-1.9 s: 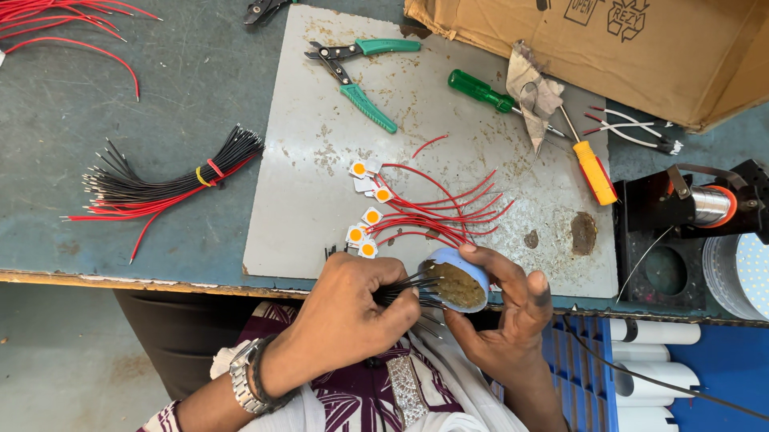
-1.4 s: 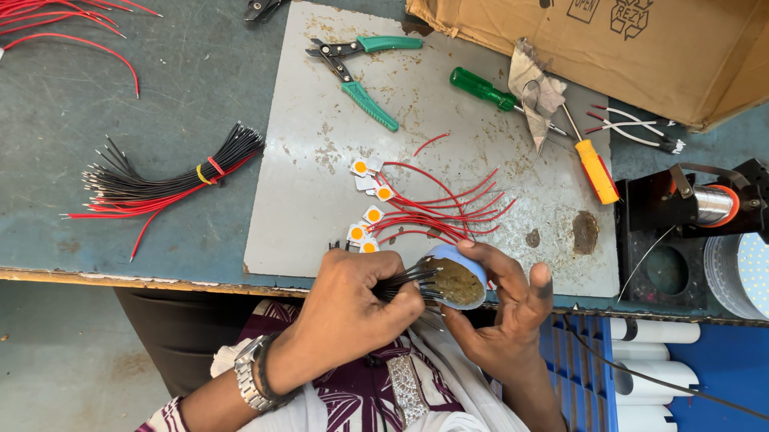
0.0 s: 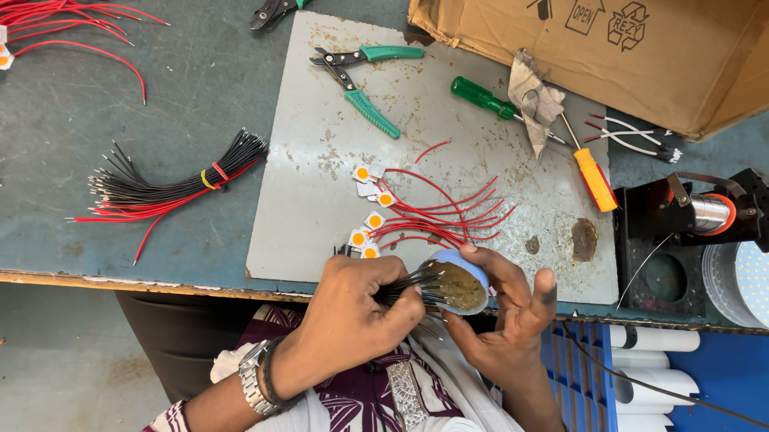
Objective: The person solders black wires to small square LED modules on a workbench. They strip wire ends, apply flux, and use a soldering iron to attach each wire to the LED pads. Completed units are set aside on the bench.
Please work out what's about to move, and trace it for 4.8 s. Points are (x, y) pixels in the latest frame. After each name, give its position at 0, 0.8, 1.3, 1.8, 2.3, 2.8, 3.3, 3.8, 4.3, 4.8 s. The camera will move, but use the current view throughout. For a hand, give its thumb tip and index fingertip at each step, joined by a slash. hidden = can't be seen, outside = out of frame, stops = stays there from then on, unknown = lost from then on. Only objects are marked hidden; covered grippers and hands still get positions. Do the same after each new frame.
small blue flux cup: (457, 284) (450, 286) (459, 282) (461, 284) (466, 281) (474, 273) (463, 279) (470, 275) (472, 277) (465, 286)
right hand: (444, 307)/(546, 272) (441, 312)/(542, 278) (448, 306)/(548, 271) (451, 307)/(556, 274) (454, 305)/(561, 270) (461, 295)/(574, 261) (450, 304)/(557, 267) (456, 300)/(564, 263) (459, 301)/(563, 264) (453, 309)/(556, 278)

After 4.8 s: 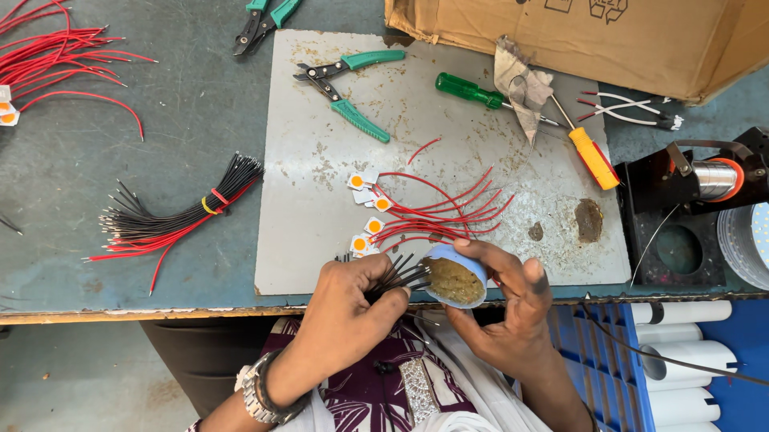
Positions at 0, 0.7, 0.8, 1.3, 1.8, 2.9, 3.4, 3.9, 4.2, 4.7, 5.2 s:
small blue flux cup: (454, 277) (459, 274) (462, 273) (471, 272) (481, 269) (483, 272) (471, 285) (486, 287) (493, 280) (499, 277) (489, 279)
loose bunch of black wires: (384, 282) (387, 281) (387, 281) (381, 283) (383, 290) (386, 290) (388, 280) (394, 279) (397, 292) (398, 292) (398, 284)
left hand: (399, 292)/(374, 302) (400, 291)/(380, 299) (401, 291)/(378, 299) (404, 297)/(396, 298) (407, 292)/(403, 288) (408, 294)/(405, 283) (411, 288)/(392, 304) (418, 286)/(401, 300) (418, 298)/(420, 284) (423, 295)/(419, 281) (415, 293)/(397, 298)
right hand: (448, 301)/(537, 261) (455, 295)/(540, 264) (457, 295)/(545, 262) (459, 301)/(568, 232) (465, 300)/(583, 228) (469, 299)/(588, 234) (460, 312)/(572, 249) (474, 312)/(587, 257) (478, 312)/(601, 231) (485, 312)/(611, 226) (472, 309)/(596, 252)

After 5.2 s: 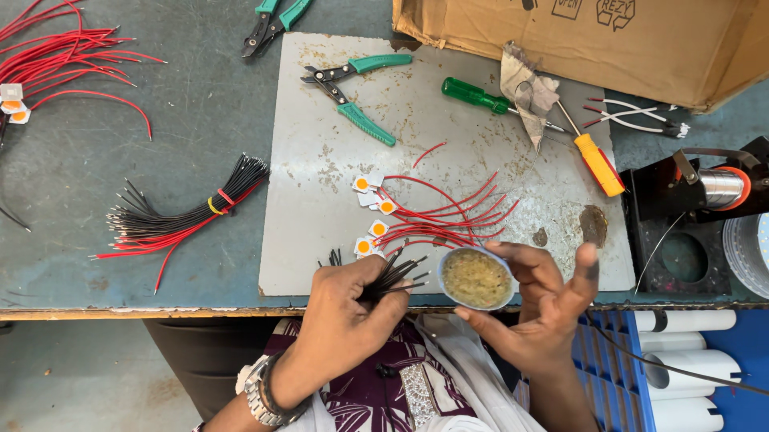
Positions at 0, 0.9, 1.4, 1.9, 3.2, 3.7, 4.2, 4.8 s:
small blue flux cup: (476, 278) (464, 294) (462, 296) (461, 295) (468, 289) (472, 293) (480, 295) (483, 298)
loose bunch of black wires: (383, 282) (384, 283) (383, 281) (382, 278) (385, 257) (392, 263) (400, 271) (409, 288)
left hand: (400, 291)/(382, 297) (401, 293)/(374, 299) (399, 291)/(374, 297) (400, 287)/(378, 294) (406, 272)/(388, 267) (408, 281)/(388, 274) (415, 291)/(385, 286) (419, 308)/(393, 300)
right hand: (460, 309)/(584, 250) (452, 319)/(570, 274) (448, 322)/(567, 276) (448, 322)/(566, 270) (462, 326)/(575, 227) (471, 331)/(573, 222) (486, 331)/(577, 216) (478, 333)/(591, 232)

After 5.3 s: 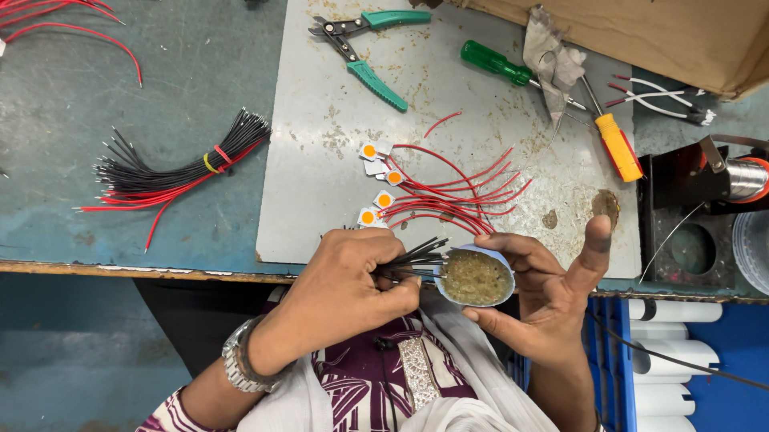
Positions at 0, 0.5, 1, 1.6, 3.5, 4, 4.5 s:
small blue flux cup: (475, 276) (473, 279) (471, 282) (472, 282) (606, 162) stops
loose bunch of black wires: (402, 262) (401, 261) (395, 257) (398, 247) (336, 219) (337, 225) (321, 199)
left hand: (411, 283)/(379, 276) (411, 282)/(380, 275) (406, 278)/(380, 271) (408, 268)/(385, 262) (365, 213)/(349, 215) (365, 221)/(351, 222) (345, 200)/(335, 193)

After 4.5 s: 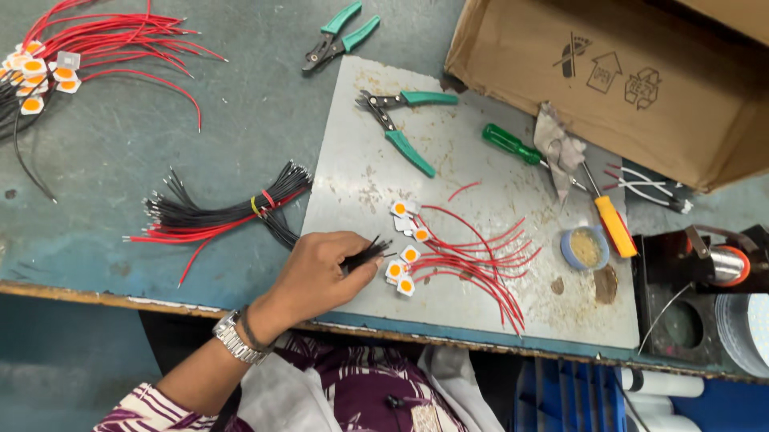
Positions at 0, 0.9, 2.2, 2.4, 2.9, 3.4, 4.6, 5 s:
loose bunch of black wires: (352, 259) (331, 219) (305, 245) (302, 244) (299, 246) (298, 245) stops
blue-handled soldering iron: hidden (471, 181) (464, 201) (507, 229) (473, 267) (451, 259) (472, 242) (455, 149)
square LED module with red lead: hidden hidden (367, 209) (365, 208) (361, 208) (357, 206) (343, 192) (339, 196)
left hand: (374, 262)/(364, 254) (352, 221)/(346, 205) (343, 277)/(347, 243) (342, 278)/(343, 245) (343, 276)/(337, 247) (339, 273)/(333, 250) (335, 249)/(332, 242) (331, 251)/(328, 236)
right hand: (760, 373)/outside (431, 218)/(453, 187) (451, 228)/(466, 192) (531, 241)/(522, 224) (466, 264)/(466, 254) (432, 255)/(443, 254) (473, 235)/(478, 225) (436, 174)/(444, 155)

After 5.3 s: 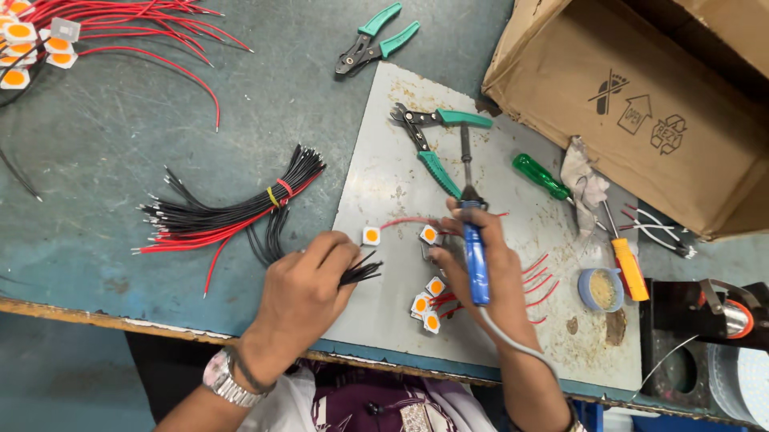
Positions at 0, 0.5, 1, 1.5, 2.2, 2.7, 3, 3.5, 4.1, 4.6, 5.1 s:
loose bunch of black wires: (340, 277) (336, 270) (341, 302) (334, 328) (320, 316) (321, 316) (322, 316) (322, 314) (316, 314) (321, 294) (316, 312)
blue-handled soldering iron: (472, 212) (439, 255) (433, 266) (422, 282) (512, 286) (516, 346) (514, 344) (511, 351) (526, 329) (434, 252) (417, 264)
square LED module with red lead: (371, 235) (387, 247) stops
square LED module with red lead: hidden (395, 285) (399, 287) (388, 301) (389, 299) (390, 300) (392, 300) (392, 299) (386, 299) (372, 254) (371, 297)
left hand: (354, 270)/(351, 254) (364, 270)/(358, 255) (358, 312)/(360, 293) (358, 344)/(356, 322) (365, 344)/(360, 319) (368, 336)/(363, 320) (369, 335)/(364, 320) (371, 334)/(367, 316) (364, 335)/(361, 318) (349, 291)/(345, 272) (349, 320)/(357, 301)
right hand: (435, 251)/(464, 217) (414, 282)/(434, 256) (411, 295)/(420, 279) (393, 309)/(405, 295) (522, 328)/(520, 281) (518, 344)/(516, 337) (503, 342)/(502, 333) (490, 351)/(489, 341) (518, 323)/(515, 308) (409, 291)/(426, 258) (393, 305)/(409, 277)

